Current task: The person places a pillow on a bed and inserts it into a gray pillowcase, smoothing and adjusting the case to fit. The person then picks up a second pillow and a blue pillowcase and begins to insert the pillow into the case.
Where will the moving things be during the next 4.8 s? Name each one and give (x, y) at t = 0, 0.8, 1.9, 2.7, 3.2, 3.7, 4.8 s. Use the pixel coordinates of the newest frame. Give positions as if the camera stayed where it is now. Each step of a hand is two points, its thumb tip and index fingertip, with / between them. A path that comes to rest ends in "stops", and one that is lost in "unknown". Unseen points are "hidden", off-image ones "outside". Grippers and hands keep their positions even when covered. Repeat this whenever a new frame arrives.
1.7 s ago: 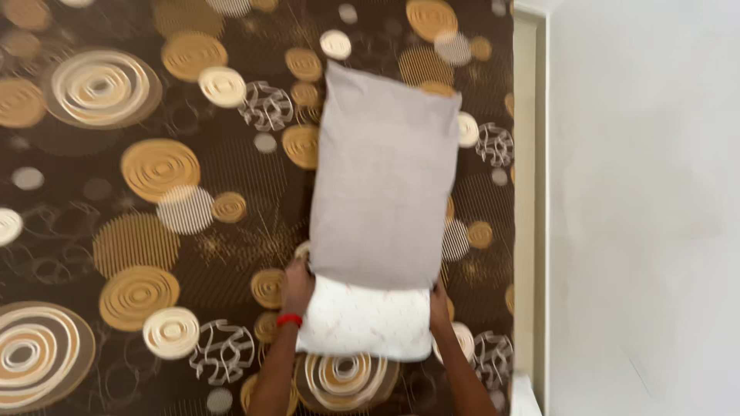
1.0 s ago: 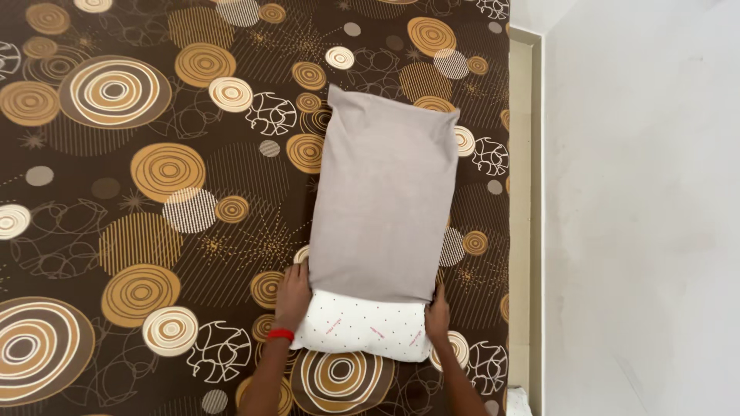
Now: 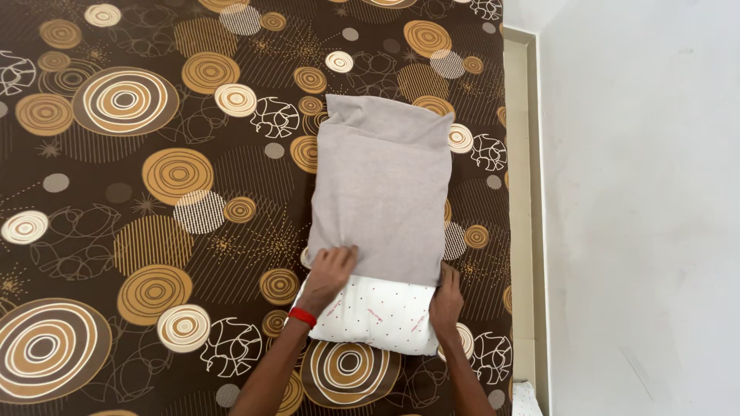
white dotted pillow: (375, 312) (376, 259) (373, 323) (368, 333) (368, 342) (363, 343) (367, 350)
gray pillowcase: (382, 192) (373, 166) (383, 204) (380, 215) (384, 221) (379, 231) (379, 236)
left hand: (344, 263)/(349, 245) (314, 221)/(311, 210) (321, 292)/(333, 282) (312, 253)/(319, 242) (338, 222)/(343, 220) (331, 226)/(332, 225) (305, 243)/(312, 229)
right hand: (439, 282)/(445, 263) (432, 252)/(432, 236) (436, 309)/(435, 287) (425, 227)/(429, 220) (432, 245)/(436, 240) (427, 246)/(427, 252) (446, 230)/(448, 220)

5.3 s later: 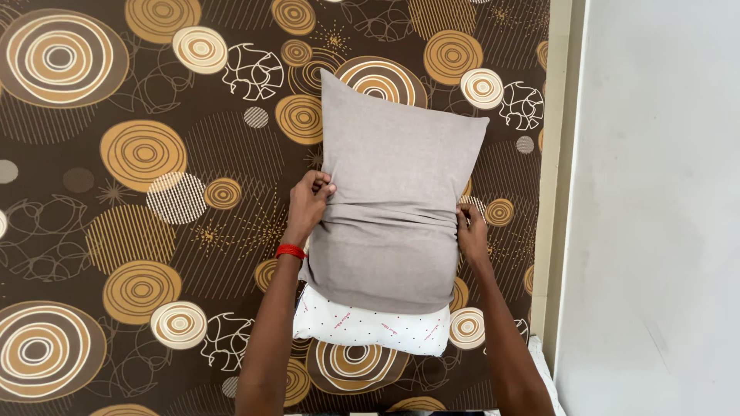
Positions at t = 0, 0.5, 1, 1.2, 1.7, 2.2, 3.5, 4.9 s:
left hand: (332, 186)/(327, 182) (334, 194)/(324, 184) (310, 223)/(308, 217) (332, 205)/(330, 183) (322, 210)/(326, 198) (325, 207)/(325, 206) (308, 209)/(313, 203) (323, 204)/(326, 202)
right hand: (458, 209)/(458, 207) (456, 204)/(457, 196) (461, 202)/(467, 188) (445, 213)/(449, 204) (444, 210)/(446, 209) (454, 203)/(456, 193) (462, 200)/(458, 201) (460, 205)/(455, 205)

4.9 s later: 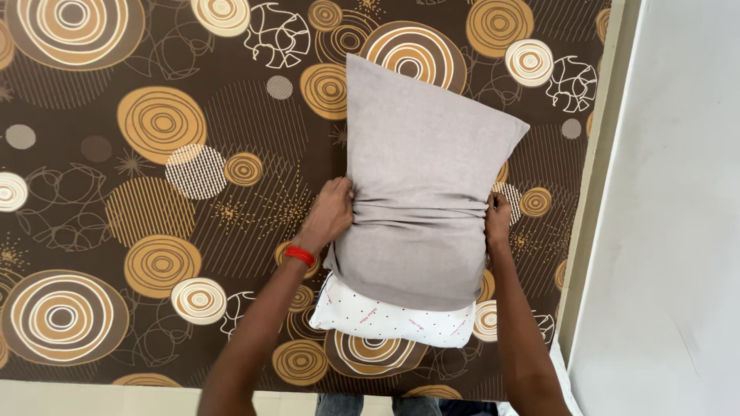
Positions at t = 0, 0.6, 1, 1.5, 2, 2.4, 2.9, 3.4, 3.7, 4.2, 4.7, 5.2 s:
white dotted pillow: (393, 319) (390, 317) (396, 327) (399, 306) (427, 286) (495, 289) (471, 302) (497, 313) (502, 314) (473, 333) (440, 357) (399, 385)
gray pillowcase: (419, 193) (415, 191) (418, 194) (425, 187) (429, 185) (415, 346) (407, 356) (428, 355) (430, 371) (439, 407) (435, 411) outside
left hand: (346, 194)/(349, 192) (354, 213)/(351, 192) (404, 304)/(414, 253) (338, 262)/(335, 236) (337, 237)/(336, 217) (304, 266)/(305, 262) (324, 275)/(324, 245) (312, 298)/(316, 288) (294, 331)/(314, 300) (256, 343)/(278, 296) (256, 349)/(260, 314) (212, 372)/(239, 337)
right hand: (490, 195)/(484, 194) (491, 205)/(500, 196) (407, 299)/(414, 267) (477, 284)/(489, 260) (517, 265)/(511, 247) (647, 284)/(617, 261) (617, 304)/(562, 291) (610, 305)/(626, 277) (629, 300)/(635, 280) (732, 397)/(715, 351) (698, 389)/(694, 363) outside/(696, 392)

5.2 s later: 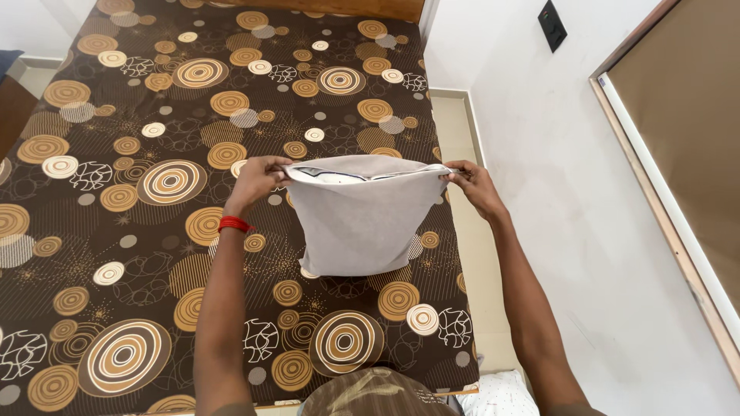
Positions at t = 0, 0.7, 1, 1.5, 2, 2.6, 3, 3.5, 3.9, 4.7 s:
white dotted pillow: (341, 178) (348, 182) (347, 186) (344, 189) (325, 188) (325, 186) hidden hidden hidden hidden
gray pillowcase: (363, 220) (355, 222) (350, 225) (347, 227) (350, 222) (358, 223) (368, 220) (367, 222) (364, 225) (374, 215)
left hand: (283, 173)/(290, 164) (426, 184)/(426, 171) (438, 182)/(435, 172) (435, 176)/(432, 168) (398, 170)/(395, 173) (391, 180)/(389, 174) (346, 167)/(342, 167) (311, 167)/(309, 169) (308, 172)/(293, 154) (319, 151)/(317, 151)
right hand: (449, 174)/(444, 167) (443, 175)/(441, 167) (444, 180)/(441, 170) (442, 178)/(443, 169) (438, 184)/(439, 176) (401, 187)/(403, 182) (404, 185)/(410, 183) (411, 190)/(418, 185) (410, 188)/(418, 183) (446, 171)/(447, 163)

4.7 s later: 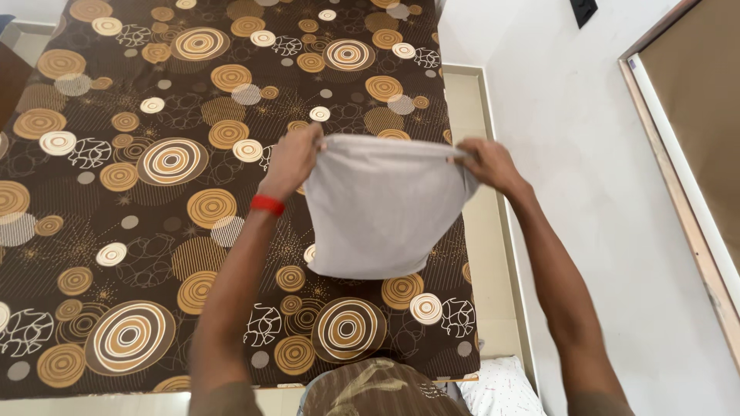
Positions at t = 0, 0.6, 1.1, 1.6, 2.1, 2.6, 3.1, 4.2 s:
gray pillowcase: (377, 203) (357, 198) (345, 208) stops
blue pillowcase with logo: hidden hidden hidden outside outside outside outside (514, 227)
left hand: (318, 141)/(316, 140) (305, 265)/(310, 264) (383, 305)/(386, 300) outside outside outside outside (401, 133)/(430, 120)
right hand: (453, 161)/(456, 152) (415, 263)/(402, 252) (430, 340)/(428, 335) outside outside outside outside (610, 182)/(615, 184)

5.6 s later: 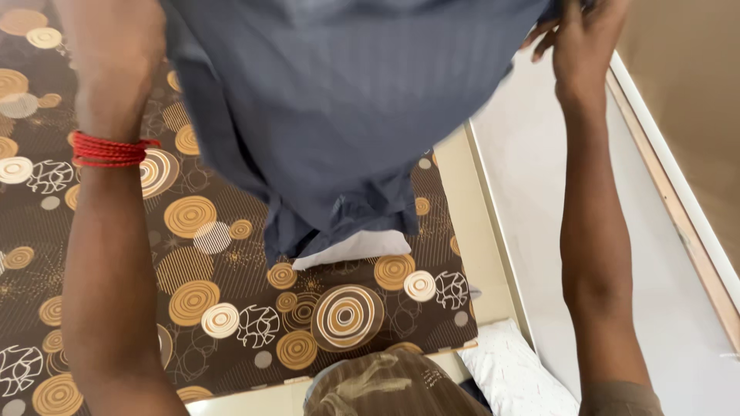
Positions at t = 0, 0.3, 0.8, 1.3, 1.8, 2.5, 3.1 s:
gray pillowcase: (358, 247) (358, 247) (358, 247) (358, 247) (358, 247) (361, 228) (366, 290)
blue pillowcase with logo: (341, 110) (350, 110) (356, 129) (350, 122) (346, 125) (357, 141) (360, 190)
right hand: outside outside (560, 18)/(558, 22) (472, 15)/(484, 0) (370, 181)/(373, 166) (413, 208)/(424, 198) (417, 236)/(419, 212)

